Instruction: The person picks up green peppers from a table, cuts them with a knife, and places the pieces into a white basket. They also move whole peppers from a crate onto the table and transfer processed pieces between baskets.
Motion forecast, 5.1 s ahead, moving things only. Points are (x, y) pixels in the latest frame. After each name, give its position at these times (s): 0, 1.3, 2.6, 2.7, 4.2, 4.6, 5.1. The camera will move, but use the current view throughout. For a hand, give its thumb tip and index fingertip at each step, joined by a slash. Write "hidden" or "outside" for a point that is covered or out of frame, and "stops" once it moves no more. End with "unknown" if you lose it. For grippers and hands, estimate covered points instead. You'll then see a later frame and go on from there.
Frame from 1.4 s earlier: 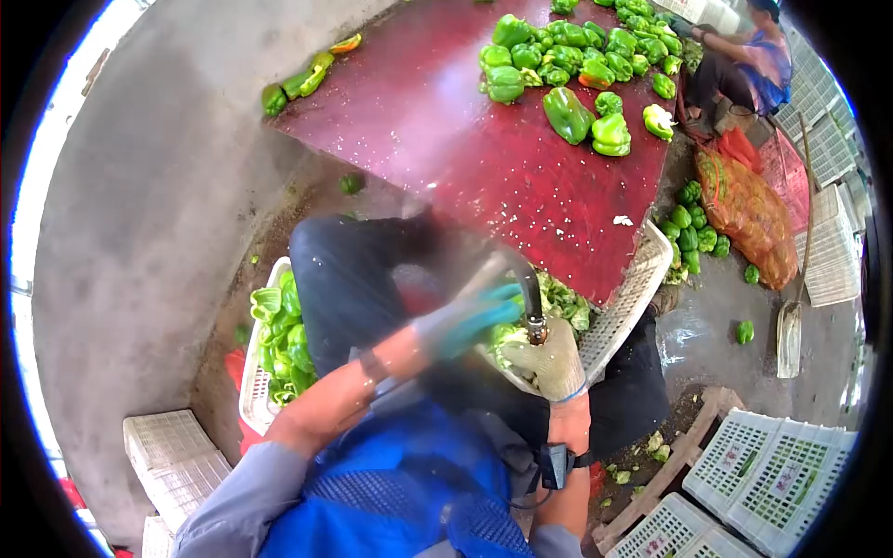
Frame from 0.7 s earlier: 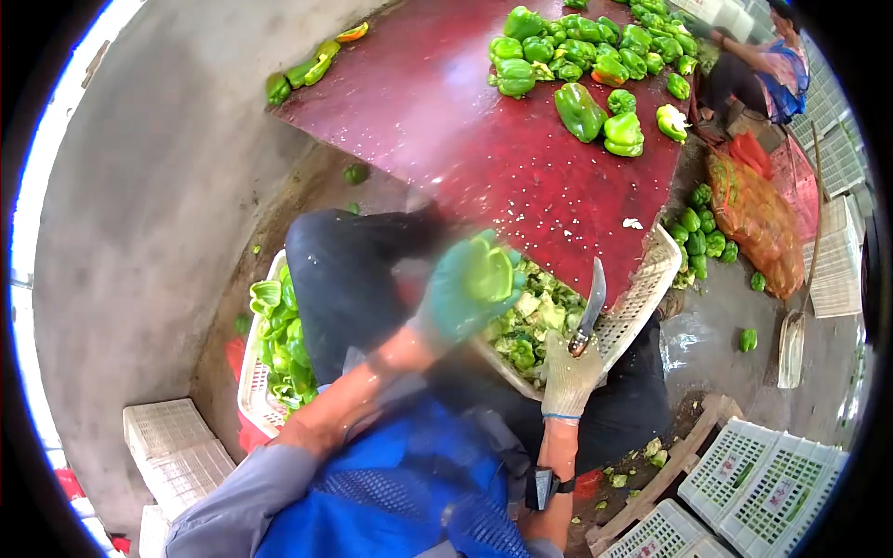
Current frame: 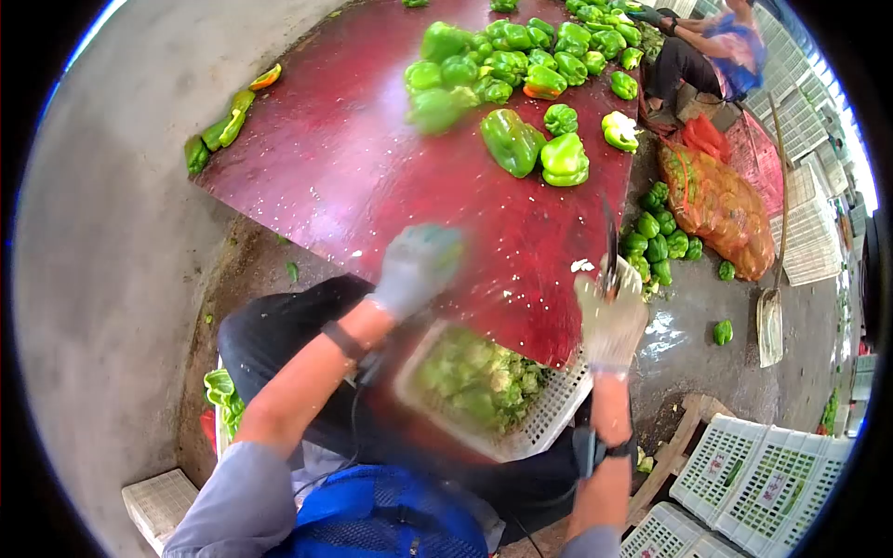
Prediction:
curved knife: (610, 258) (551, 256) (537, 234) (540, 230) (595, 341) (525, 305) hidden
light green bell pepper: (564, 159) (494, 274) (500, 258) (503, 257) (504, 338) (482, 279) (481, 278)
left hand: (454, 258)/(461, 230) (348, 322)/(340, 277) (502, 287)/(482, 235) (506, 282)/(488, 230) (508, 362)/(502, 301) (483, 302)/(462, 246) (474, 310)/(457, 254)
right hand: (586, 279)/(609, 263) (526, 271)/(529, 269) (520, 247)/(532, 274) (530, 242)/(528, 271) (576, 363)/(584, 372) (512, 340)/(517, 342) (479, 319)/(483, 317)

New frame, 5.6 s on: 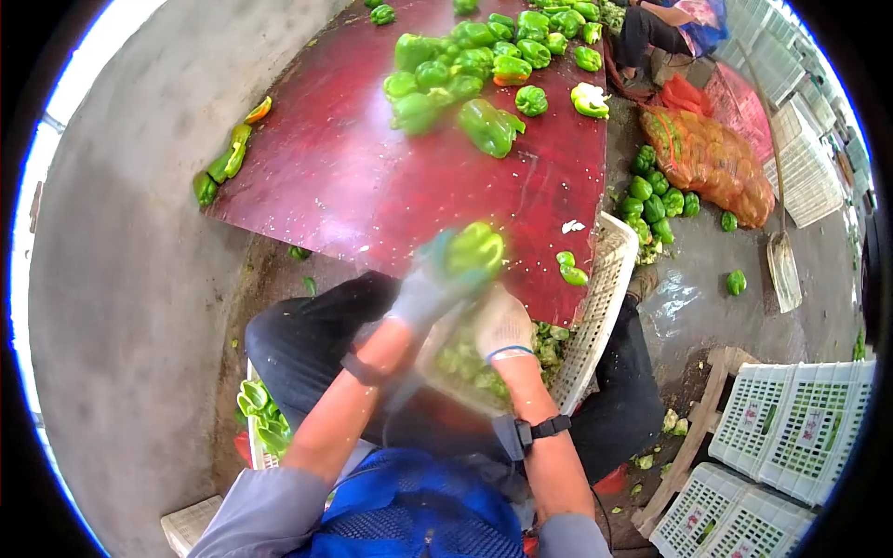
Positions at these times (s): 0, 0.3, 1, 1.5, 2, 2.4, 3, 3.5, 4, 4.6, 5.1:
curved knife: hidden hidden hidden hidden (486, 247) (500, 245) (507, 254) (501, 268) (560, 268) (531, 269) (502, 271)
light green bell pepper: (474, 251) (474, 254) (458, 248) (485, 241) stops
green pepper half: hidden hidden hidden (447, 272) (460, 272) (457, 279) (461, 284) (455, 290) (477, 318) (478, 310) (448, 264)
left hand: (487, 276)/(461, 233) (476, 265)/(456, 236) (444, 265)/(446, 237) (459, 292)/(454, 250) (474, 280)/(471, 254) (472, 282)/(473, 260) (484, 297)/(484, 272) (463, 289)/(469, 280) (495, 324)/(491, 301) (484, 326)/(490, 298) (465, 280)/(462, 247)
right hand: (476, 299)/(478, 294) (475, 310)/(476, 307) (485, 271)/(485, 277) (465, 279)/(469, 279) (481, 282)/(475, 276) (477, 280)/(480, 281) (482, 301)/(484, 290) (483, 301)/(486, 288) (520, 301)/(538, 302) (487, 362)/(497, 343) (482, 302)/(489, 292)

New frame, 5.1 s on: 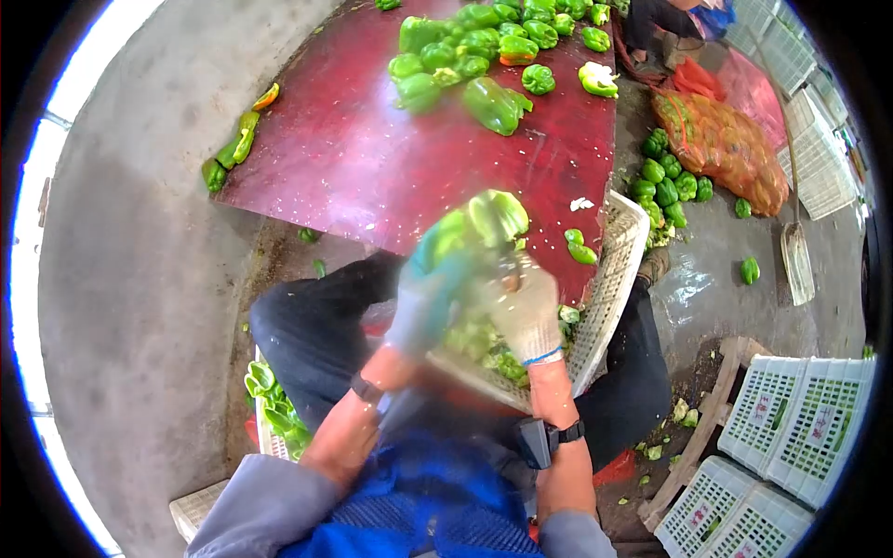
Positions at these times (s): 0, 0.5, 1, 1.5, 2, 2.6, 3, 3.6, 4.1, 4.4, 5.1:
curved knife: (505, 244) (525, 175) (451, 246) (408, 325) (549, 216) (509, 82) (526, 89) (516, 128) (496, 184) (519, 184) hidden
light green bell pepper: (498, 216) (498, 212) (424, 300) (363, 373) (243, 382) hidden hidden hidden hidden hidden hidden
green pepper half: (449, 237) (278, 254) hidden hidden hidden hidden hidden hidden hidden hidden hidden
long green bell pepper: (495, 106) (495, 106) (495, 106) (495, 106) (495, 106) (477, 97) (459, 90) (478, 142) (448, 197) (463, 196) (476, 210)
left hand: (466, 252)/(464, 220) (280, 256)/(273, 224) (227, 381)/(214, 362) (349, 366)/(367, 332) (239, 391)/(222, 371) (222, 280)/(216, 255) (423, 108)/(413, 80) (469, 173)/(457, 143) (443, 229)/(421, 196) (455, 213)/(440, 181) (459, 215)/(439, 192)
right hand: (484, 276)/(492, 266) (521, 206)/(529, 209) (433, 300)/(437, 291) (391, 351)/(399, 335) (537, 237)/(552, 238) (497, 110)/(512, 99) (513, 114)/(517, 113) (504, 167)/(512, 146) (471, 222)/(478, 209) (490, 226)/(495, 210) (481, 267)/(484, 255)

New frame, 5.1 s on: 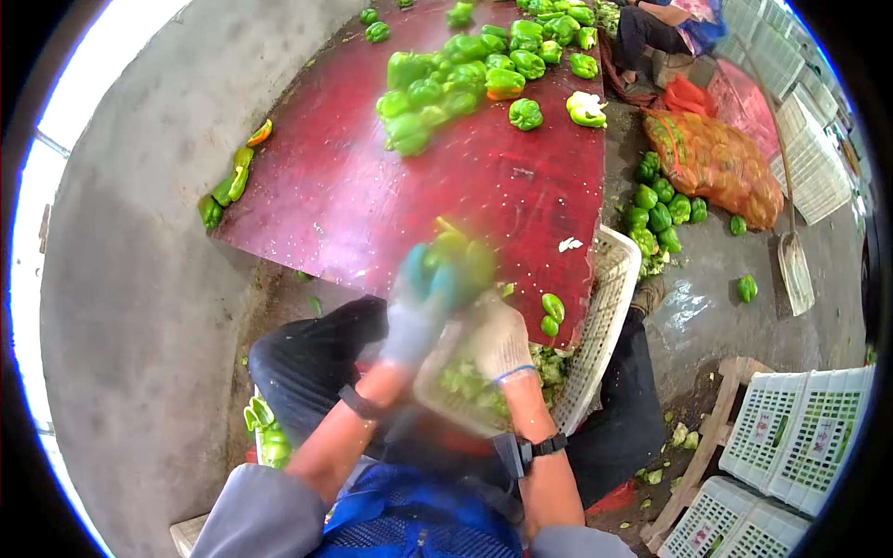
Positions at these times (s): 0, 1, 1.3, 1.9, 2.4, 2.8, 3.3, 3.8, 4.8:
curved knife: hidden hidden (468, 258) (466, 325) (473, 326) (479, 326) (487, 327) (450, 222) (503, 272)
long green bell pepper: (460, 262) (461, 276) (477, 246) (482, 246) (482, 246) (482, 246) (482, 246) (473, 238) (481, 349)
long green pepper half: hidden (420, 285) (409, 310) (419, 298) (426, 299) (431, 305) (398, 240) (374, 267) (265, 401)
left hand: (443, 267)/(424, 243) (406, 291)/(405, 264) (388, 315)/(390, 290) (391, 311)/(378, 281) (393, 307)/(387, 283) (390, 309)/(390, 288) (367, 272)/(368, 235) (335, 270)/(330, 245) (240, 410)/(224, 385)
right hand: (469, 314)/(472, 302) (461, 314)/(467, 320) (469, 293)/(475, 299) (467, 344)/(477, 333) (443, 363)/(451, 350) (424, 387)/(439, 384) (484, 355)/(499, 355) (463, 251)/(478, 237) (521, 319)/(484, 312)

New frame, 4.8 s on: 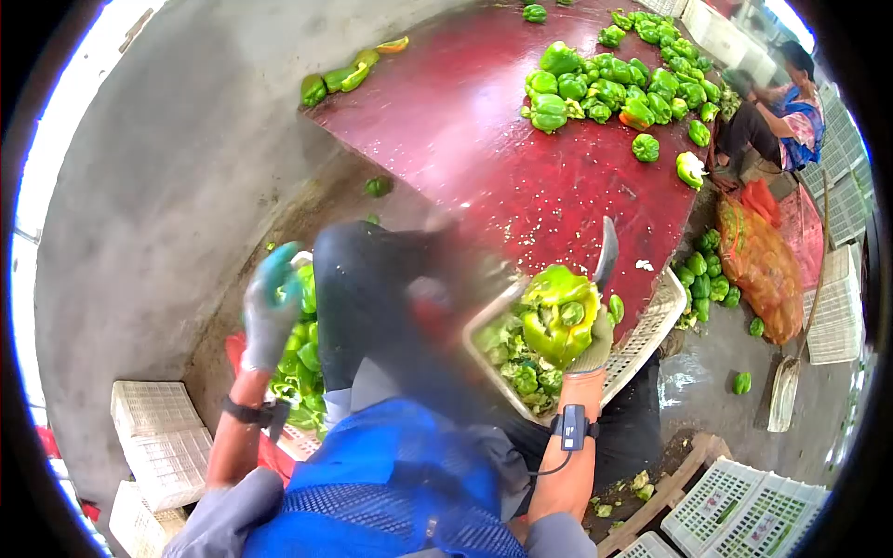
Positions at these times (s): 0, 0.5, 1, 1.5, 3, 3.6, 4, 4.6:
curved knife: (606, 258) (577, 283) (615, 292) (644, 229) (607, 320) (581, 303) (580, 294) (584, 211)
long green bell pepper: (560, 314) (543, 346) (560, 308) (580, 273) (592, 241) (592, 241) (592, 241) (581, 234)
long green pepper half: (304, 286) (278, 305) stops
pale green pepper slice: hidden hidden hidden hidden (553, 303) (542, 296) (539, 286) (453, 224)
left hand: (297, 278)/(290, 245) (549, 319)/(565, 303) (557, 273)/(559, 277) (570, 267)/(571, 256) (546, 293)/(558, 275) (543, 294)/(547, 285) (534, 286)/(540, 276) (440, 228)/(436, 194)
right hand: (604, 302)/(575, 284) (571, 314)/(551, 309) (601, 311)/(594, 304) (621, 239)/(622, 240) (578, 309)/(590, 305) (569, 333)/(579, 330) (578, 334)/(591, 323) (602, 243)/(606, 231)

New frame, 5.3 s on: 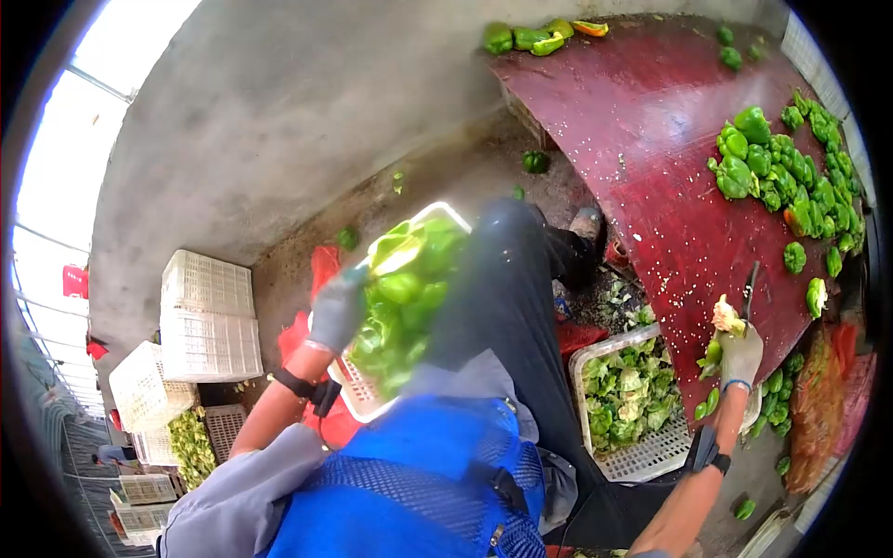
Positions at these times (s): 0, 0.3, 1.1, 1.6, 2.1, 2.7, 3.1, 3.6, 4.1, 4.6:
curved knife: (749, 293) hidden hidden hidden (696, 373) (702, 414) (706, 429) (709, 448) (694, 420) (629, 445)
long green bell pepper: (723, 332) (706, 361) (666, 376) (662, 384) (638, 401) (628, 428) (629, 441) (633, 415) (639, 418) (641, 416)
left hand: (361, 292)/(365, 272) (381, 286)/(370, 257) (378, 317)/(372, 294) (376, 295)/(379, 281) (621, 399)/(636, 378) (613, 422)/(630, 399) (628, 437)/(637, 426) (623, 414)/(642, 390) (630, 424)/(631, 421) (629, 418)/(628, 404)
right hand: (730, 325)/(732, 317) (710, 354)/(717, 337) (671, 366)/(683, 347) (671, 373)/(673, 355) (644, 389)/(655, 376) (655, 413)/(670, 408) (678, 411)/(677, 405) (697, 435)/(691, 433) (661, 440)/(670, 435) (618, 441)/(620, 454)

